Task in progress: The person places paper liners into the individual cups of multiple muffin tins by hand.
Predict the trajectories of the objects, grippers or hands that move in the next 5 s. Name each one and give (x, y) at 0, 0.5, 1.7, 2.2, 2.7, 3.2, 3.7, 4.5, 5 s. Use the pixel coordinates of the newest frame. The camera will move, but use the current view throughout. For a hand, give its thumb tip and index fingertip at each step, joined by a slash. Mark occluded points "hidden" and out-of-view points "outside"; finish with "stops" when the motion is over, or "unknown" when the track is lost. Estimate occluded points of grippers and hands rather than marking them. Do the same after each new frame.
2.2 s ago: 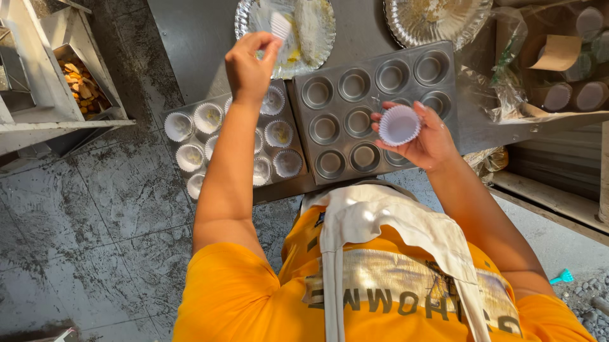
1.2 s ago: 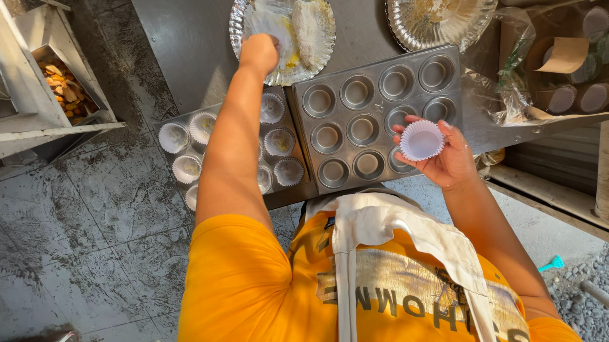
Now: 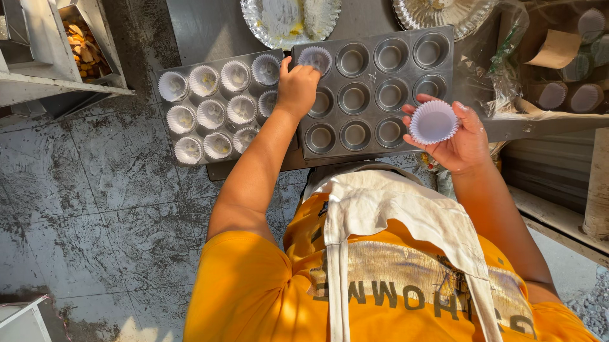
stack of white paper liners: (433, 123) (434, 126) (404, 104) (427, 128) (435, 136) (454, 120) (461, 123) (431, 105) (402, 83)
white paper liner: hidden hidden (379, 58) outside outside (282, 11) (359, 37) (352, 40) (352, 40)
left hand: (311, 79)/(316, 80) (339, 87)/(325, 73) (366, 82)/(365, 56) outside (286, 12)/(287, 1) (268, 6)/(276, 7) (357, 58)/(362, 50) (418, 132)/(430, 117) (382, 86)/(377, 76)
right hand: (460, 102)/(420, 99) (461, 107)/(421, 101) (427, 82)/(395, 86) (454, 113)/(422, 106) (462, 125)/(432, 116) (483, 103)/(445, 98) (490, 106)/(450, 101) (453, 84)/(419, 87) (422, 54)/(389, 60)

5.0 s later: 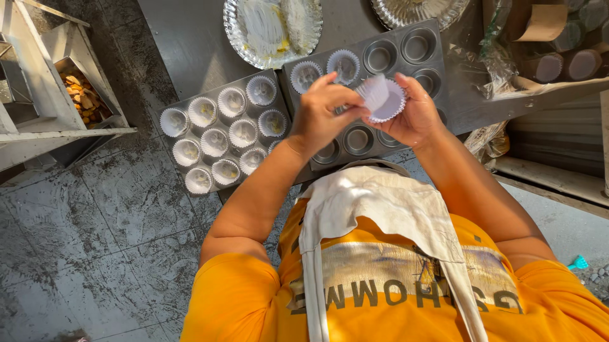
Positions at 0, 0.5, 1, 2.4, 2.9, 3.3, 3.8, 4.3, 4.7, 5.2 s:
stack of white paper liners: (387, 102) (411, 117) (402, 102) (452, 120) (391, 107) (368, 91) (390, 108) (399, 106) (408, 99) (466, 97)
white paper liner: (373, 93) (235, 10) (238, 17) (369, 55) (361, 56) stops
white paper liner: hidden hidden hidden hidden hidden (326, 52) (239, 4) (242, 13) (287, 26) (390, 45)
left hand: (365, 112)/(358, 104) (242, 19)/(244, 21) (252, 35)/(253, 22) (395, 83)/(384, 52) (381, 124)/(385, 120) (320, 74)/(312, 67) (248, 20)/(246, 16) (255, 30)/(254, 18) (274, 19)/(285, 22) (385, 65)/(393, 56)
right hand: (401, 73)/(371, 81) (432, 96)/(403, 98) (423, 79)/(392, 81) (481, 98)/(441, 98) (405, 85)/(378, 92) (386, 69)/(357, 74) (410, 88)/(384, 89) (420, 86)/(391, 86) (430, 78)/(398, 79) (496, 77)/(456, 73)

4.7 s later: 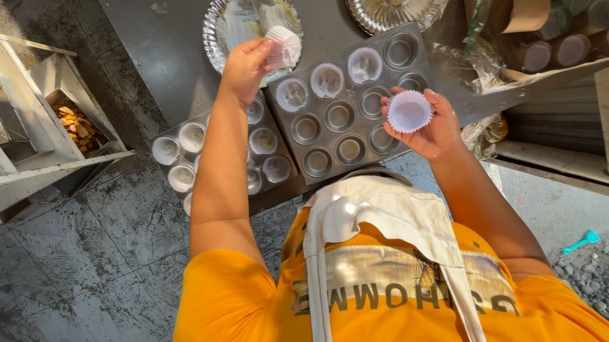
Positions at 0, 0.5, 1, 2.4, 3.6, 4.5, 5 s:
stack of white paper liners: (409, 111) (468, 105) (443, 98) (436, 103) (488, 104) (426, 116) (446, 124)
white paper liner: (283, 48) (388, 55) (387, 57) (439, 60) stops
white paper liner: hidden hidden hidden (262, 16) (418, 53) (397, 78) (385, 100)
left hand: (269, 43)/(280, 43) (383, 74)/(391, 64) (396, 76)/(393, 60) (271, 36)/(273, 25) (414, 54)/(420, 54) (396, 94)/(398, 87) (399, 135)/(382, 115)
right hand: (430, 90)/(397, 91) (497, 85)/(456, 82) (468, 77)/(431, 78) (461, 83)/(428, 81) (524, 88)/(489, 79) (433, 100)/(418, 101) (457, 106)/(432, 103)

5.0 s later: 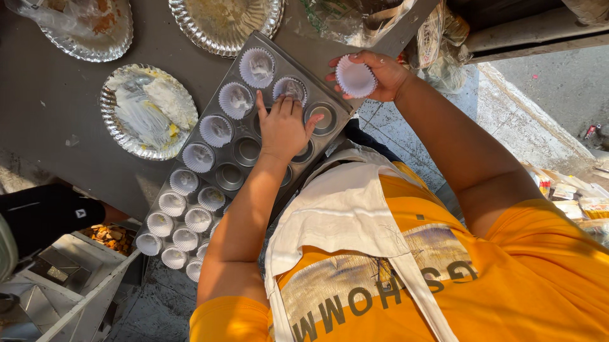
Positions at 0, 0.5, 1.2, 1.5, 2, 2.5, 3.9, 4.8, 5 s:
stack of white paper liners: (356, 76) (357, 72) (372, 65) (413, 40) (400, 31) (370, 23) (367, 26) (312, 61) (310, 70)
twelve-cup metal muffin tin: (257, 130) (257, 130) (279, 116) (299, 78) (289, 57) stops
white paper liner: (198, 157) (198, 157) (218, 141) (231, 95) (222, 73) stops
white paper liner: (216, 130) (216, 130) (238, 113) (256, 66) (246, 43) stops
white paper liner: (235, 100) (235, 100) (260, 82) (283, 32) (274, 7) stops
white paper liner: (257, 67) (257, 67) (283, 49) (312, 6) outside stops
white paper liner: (289, 92) (305, 88) (316, 77) (342, 32) (333, 7) stops
white paper liner: hidden hidden hidden hidden hidden hidden (363, 26) (124, 118) (112, 126)
left hand: (319, 116)/(297, 106) (234, 127)/(216, 117) (245, 159)/(234, 169) (261, 121)/(242, 131) (290, 83)/(257, 52) (377, 50)/(376, 46) (378, 50)/(373, 44) (134, 123)/(130, 120) (119, 125)/(118, 124)
right hand: (350, 56)/(331, 64) (357, 52)/(340, 57) (369, 44)/(358, 48) (420, 14)/(406, 14) (422, 1)/(389, 1) outside outside/(360, 8) (309, 30)/(297, 42) (307, 41)/(296, 50)

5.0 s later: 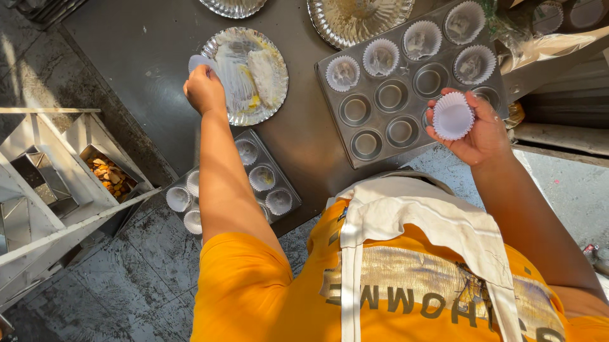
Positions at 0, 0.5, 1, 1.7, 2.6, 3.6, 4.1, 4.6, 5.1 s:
stack of white paper liners: (453, 116) (452, 115) (514, 108) (550, 118) (462, 114) (406, 111) (414, 112) (434, 116) (477, 114)
white paper liner: (203, 67) (218, 68) (307, 80) (436, 89) (427, 86) stops
white paper liner: hidden hidden hidden hidden hidden (398, 111) (264, 107) (266, 108) (332, 99)
left hand: (211, 70)/(210, 69) (236, 76)/(232, 63) (310, 86)/(309, 80) (447, 121)/(432, 99) (455, 138)/(466, 132) (397, 135)/(394, 130) (275, 115)/(274, 113) (278, 122)/(276, 111) (316, 107)/(323, 99)
right hand: (472, 93)/(448, 93) (473, 93)/(447, 91) (547, 86)/(514, 85) (584, 96)/(541, 89) (482, 92)/(450, 94) (416, 84)/(389, 91) (427, 88)/(402, 92) (449, 93)/(421, 93) (499, 89)/(463, 88)

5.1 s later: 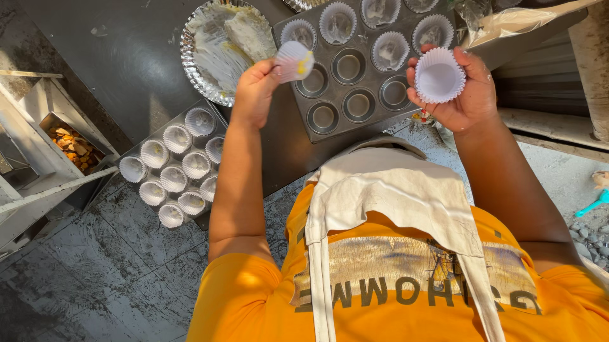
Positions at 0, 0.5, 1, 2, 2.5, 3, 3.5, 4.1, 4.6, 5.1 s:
stack of white paper liners: (440, 76) (457, 85) (449, 84) (380, 91) (381, 78) (377, 73) (418, 69) (445, 89) (401, 94) (378, 87)
white paper liner: (294, 62) (348, 67) (347, 68) (339, 63) stops
white paper liner: hidden hidden hidden (367, 95) (193, 44) (218, 50) (268, 67) (299, 69) (300, 74) (300, 74)
left hand: (278, 70)/(286, 62) (351, 88)/(351, 72) (374, 97)/(351, 68) (365, 121)/(369, 121) (207, 53)/(206, 54) (228, 62)/(228, 52) (266, 78)/(270, 75) (323, 94)/(305, 79) (388, 122)/(399, 109) (357, 106)/(349, 101)
right hand: (461, 47)/(427, 49) (482, 57)/(446, 59) (472, 57)/(435, 59) (390, 63)/(363, 65) (393, 51)/(370, 56) (390, 48)/(367, 51) (440, 44)/(413, 49) (468, 62)/(434, 61) (416, 70)/(388, 72) (386, 60)/(361, 65)

